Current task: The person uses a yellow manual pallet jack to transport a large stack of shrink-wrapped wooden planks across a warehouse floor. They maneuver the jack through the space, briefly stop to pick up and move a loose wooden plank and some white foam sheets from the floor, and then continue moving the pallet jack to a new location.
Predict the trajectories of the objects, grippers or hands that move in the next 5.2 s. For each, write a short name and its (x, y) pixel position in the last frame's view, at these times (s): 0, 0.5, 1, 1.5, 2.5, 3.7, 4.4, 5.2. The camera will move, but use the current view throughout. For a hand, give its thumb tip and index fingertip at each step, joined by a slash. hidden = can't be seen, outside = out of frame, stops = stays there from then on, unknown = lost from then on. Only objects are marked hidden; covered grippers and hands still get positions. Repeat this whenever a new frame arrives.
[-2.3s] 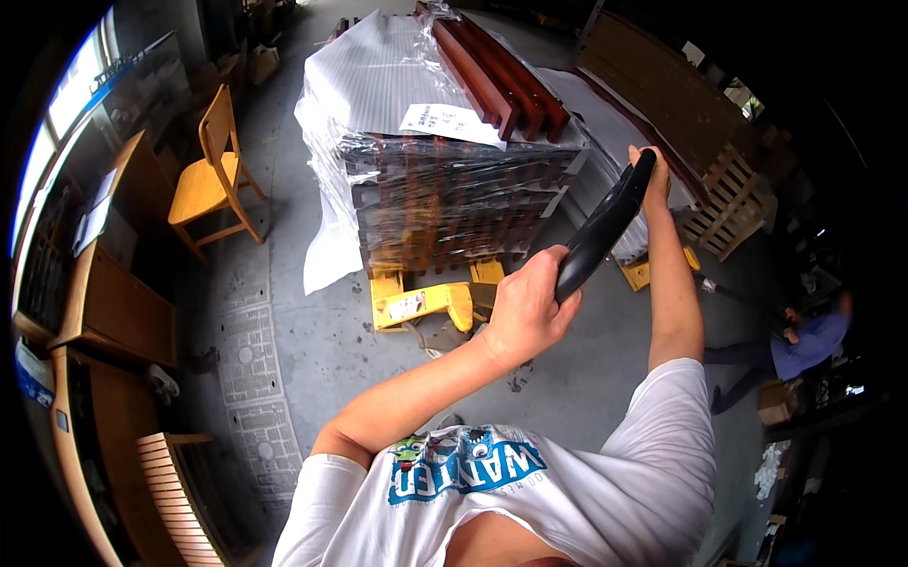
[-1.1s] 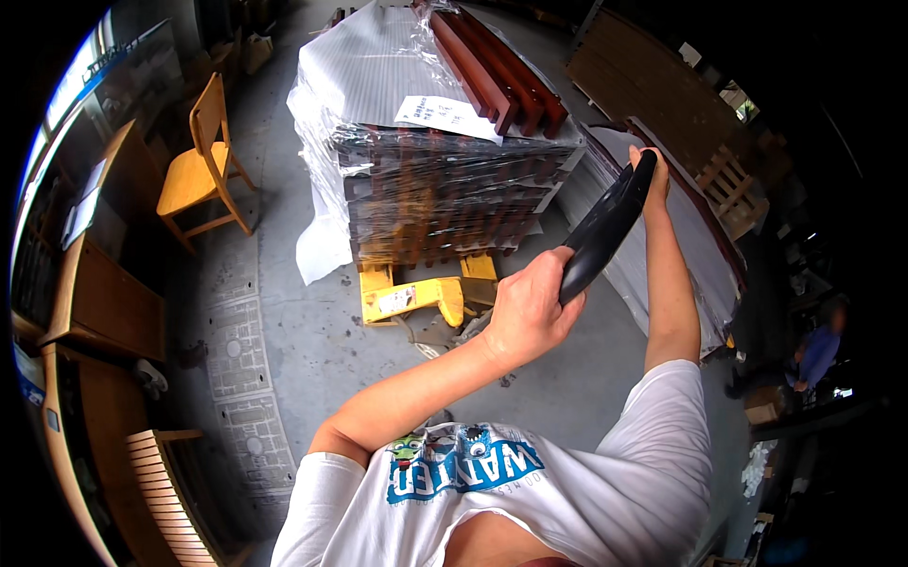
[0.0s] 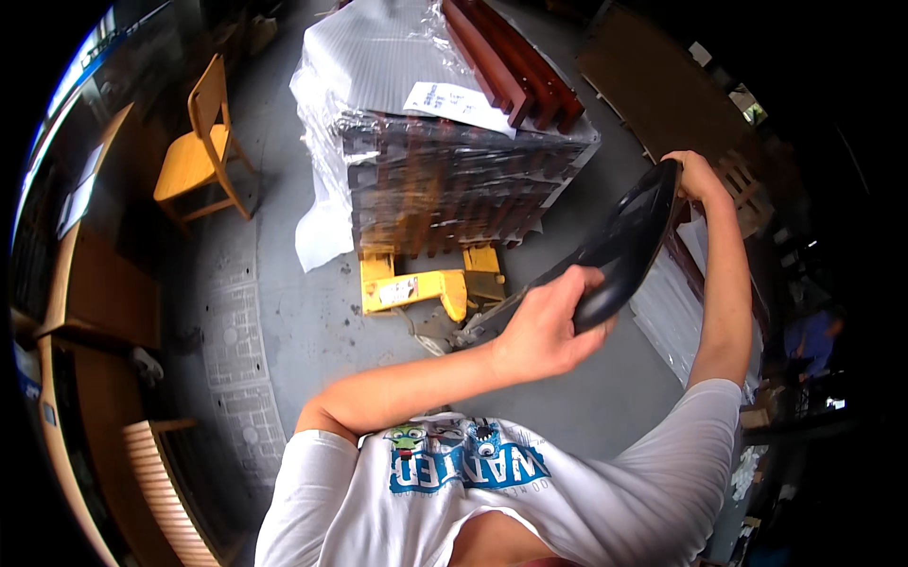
yellow pallet jack with black handle: (448, 289) (437, 273) (433, 262) (453, 244) (471, 229) (624, 433) (670, 445) (670, 485)
shrink-wrapped stack of wooden planks: (440, 133) (427, 116) (422, 116) (430, 98) (452, 98) (677, 346) (711, 400) (720, 449)
left hand: (609, 323)/(599, 282) (496, 325)/(517, 309) (508, 178)/(505, 169) (543, 126)/(525, 90) (557, 159)/(553, 140) (602, 427)/(603, 427) (630, 503)/(630, 505) (660, 510)/(662, 507)
right hand: (678, 179)/(667, 166) (667, 188)/(674, 177) (661, 187)/(677, 178) (660, 188)/(677, 182) (669, 157)/(667, 173) (715, 317)/(697, 318) (693, 407)/(685, 405) (698, 427)/(695, 427)

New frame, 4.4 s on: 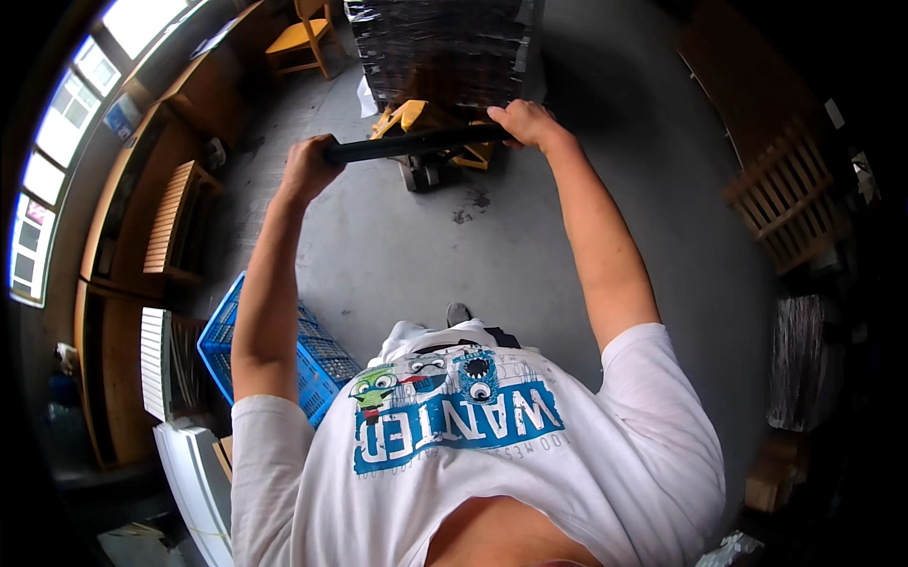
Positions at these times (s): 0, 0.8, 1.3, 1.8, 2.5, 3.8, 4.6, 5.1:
yellow pallet jack with black handle: (420, 122) (428, 167) (475, 214) (481, 276) (510, 379) (610, 530) (631, 548) (590, 501)
shrink-wrapped stack of wooden planks: (443, 45) (464, 106) (597, 200) (585, 350) (621, 474) outside outside outside
left hand: (337, 159)/(332, 155) (409, 266)/(413, 260) (469, 373)/(470, 372) (519, 448)/(527, 438) (588, 497)/(590, 494) outside outside outside
right hand: (488, 109)/(507, 133) (563, 212)/(574, 230) (616, 297)/(618, 288) (653, 372)/(653, 367) (683, 429)/(684, 415) outside outside outside

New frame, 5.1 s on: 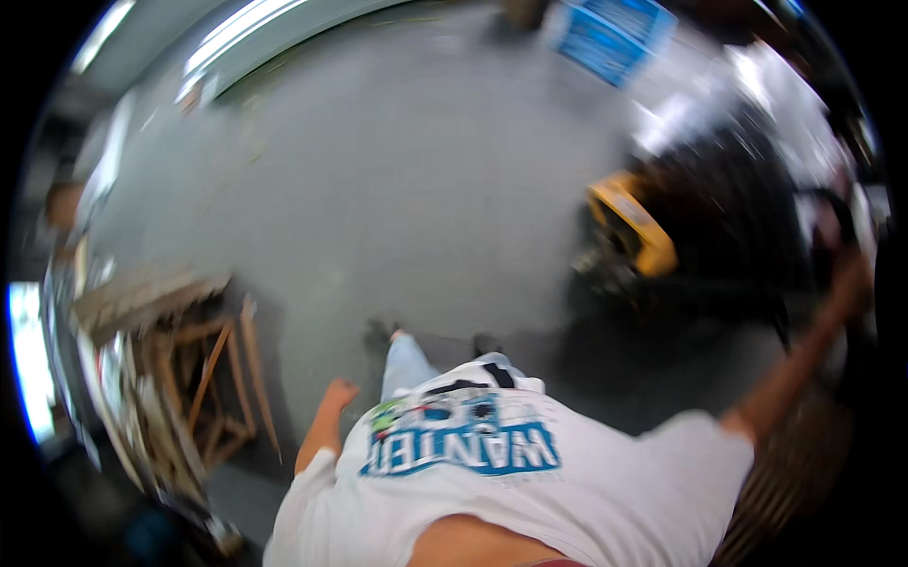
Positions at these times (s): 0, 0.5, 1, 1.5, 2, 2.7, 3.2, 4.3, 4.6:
yellow pallet jack with black handle: (641, 244) (626, 234) (540, 170) stops
shrink-wrapped stack of wooden planks: (745, 184) (702, 129) (700, 88) stops
pair of short brown wooden planks: (190, 98) (190, 98) (190, 98) (190, 98) (190, 98) (190, 98) (187, 105) (172, 100) (177, 96)
left hand: (361, 387)/(353, 388) (306, 224)/(304, 220) (172, 265)/(173, 270) (177, 224)/(180, 229) (138, 172)/(140, 175) (145, 131)/(147, 132) (177, 112)/(176, 114) (166, 113)/(168, 115) (176, 77)/(177, 85)
right hand: (840, 232)/(844, 244) (858, 265)/(863, 296) (255, 123)/(265, 125) (247, 107)/(251, 108) (184, 97)/(188, 97) (165, 106)/(169, 106) (185, 101)/(193, 95) (166, 96)/(175, 91) (173, 90)/(178, 91)

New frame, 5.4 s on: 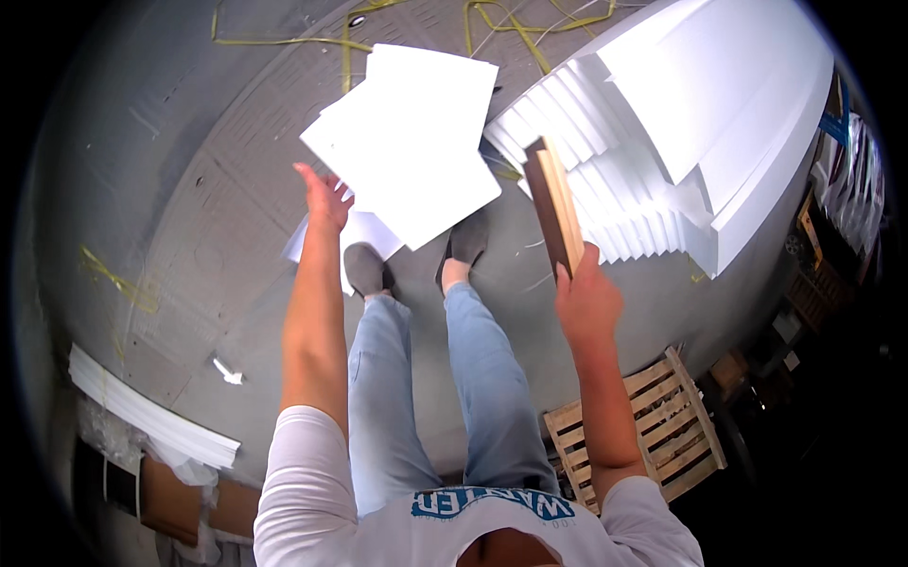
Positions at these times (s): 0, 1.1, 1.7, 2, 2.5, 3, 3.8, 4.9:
pair of short brown wooden planks: (553, 208) (557, 330) (605, 368) (733, 248) (742, 192) (745, 145) stops
white foam sheet: outside outside outside (581, 17) (453, 113) (448, 90) stops
left hand: (297, 161)/(329, 173) outside outside (517, 36)/(506, 19) (398, 158)/(380, 134) (378, 191)/(350, 151) (698, 380)/(690, 365) (431, 213)/(402, 219)
right hand: (562, 269)/(585, 251) (561, 363)/(575, 355) (589, 412)/(606, 410) (743, 303)/(732, 286) (774, 216)/(771, 220) (504, 448)/(497, 443) (605, 453)/(602, 452) (538, 326)/(536, 284)

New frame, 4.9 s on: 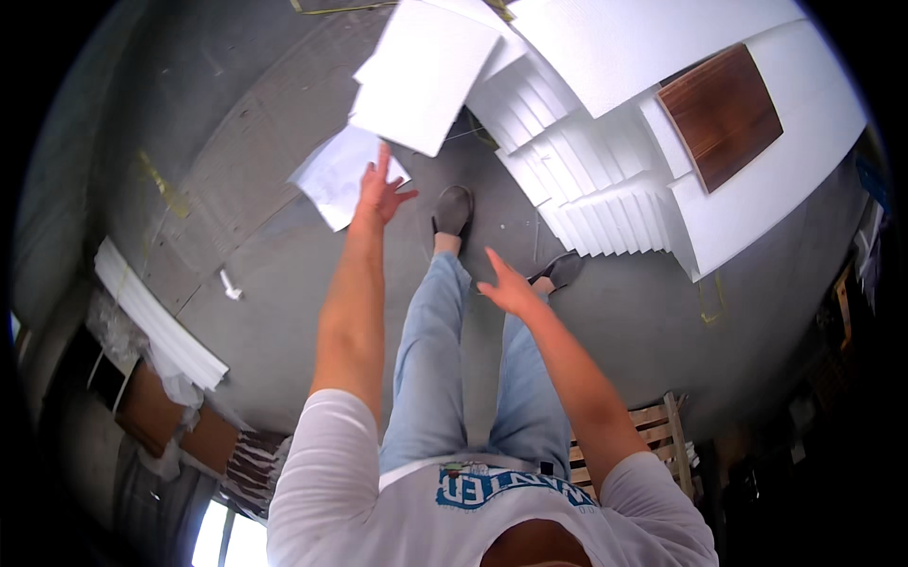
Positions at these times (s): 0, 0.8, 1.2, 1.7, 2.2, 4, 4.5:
yellow pallet jack with black handle: (838, 320) (838, 320) (838, 320) (838, 320) (838, 320) (838, 320) (850, 415)
left hand: (383, 144)/(379, 159) (384, 113)/(368, 123) (518, 327)/(487, 323) (742, 339)/(741, 327) (814, 326)/(812, 314) unknown
right hand: (480, 285)/(490, 246) (513, 246)/(510, 222) (574, 437)/(569, 436) (657, 424)/(652, 420) (705, 422)/(703, 418) (798, 434)/(798, 433) (843, 431)/(846, 436)

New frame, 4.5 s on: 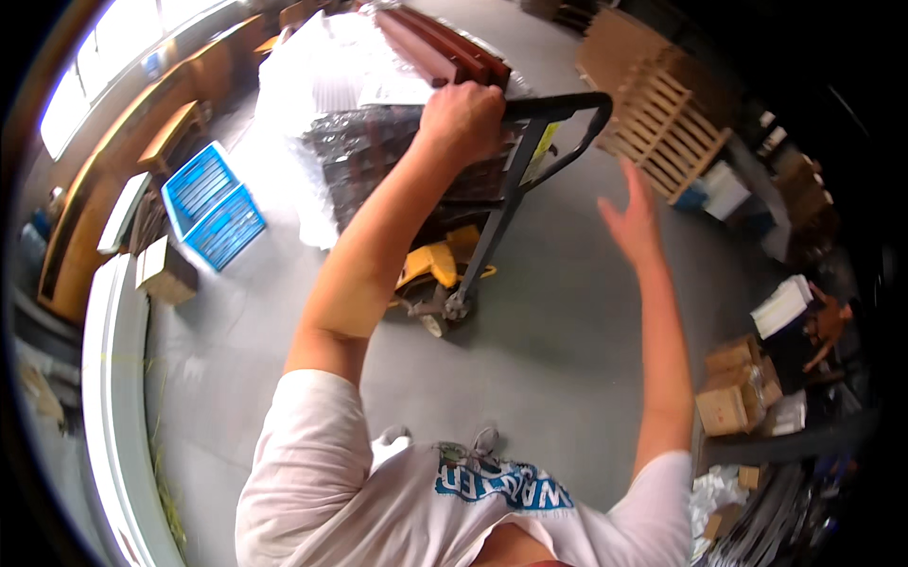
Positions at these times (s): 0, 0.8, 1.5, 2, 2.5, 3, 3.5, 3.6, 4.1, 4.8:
yellow pallet jack with black handle: (437, 266) (514, 291) (599, 256) (627, 310) (585, 376) (640, 349) (535, 427) (506, 436) (405, 440) (344, 511)
shrink-wrapped stack of wooden planks: (383, 128) (490, 150) (589, 142) (629, 250) (603, 266) (653, 238) (521, 337) (463, 354) (317, 328) (233, 423)
left hand: (507, 133)/(487, 110) (495, 149)/(478, 133) (519, 169)/(510, 155) (604, 286)/(595, 285) (664, 313)/(661, 315) (678, 333)/(679, 334) (632, 383)/(628, 380) (611, 391)/(605, 384) (505, 453)/(507, 451) (315, 520)/(321, 519)
right hand: (602, 201)/(623, 163) (583, 131)/(580, 117) (582, 133)/(578, 108) (636, 213)/(632, 189) (663, 217)/(665, 203) (686, 208)/(677, 217) (717, 258)/(701, 257) (712, 265)/(695, 258) (703, 368)/(687, 367) outside

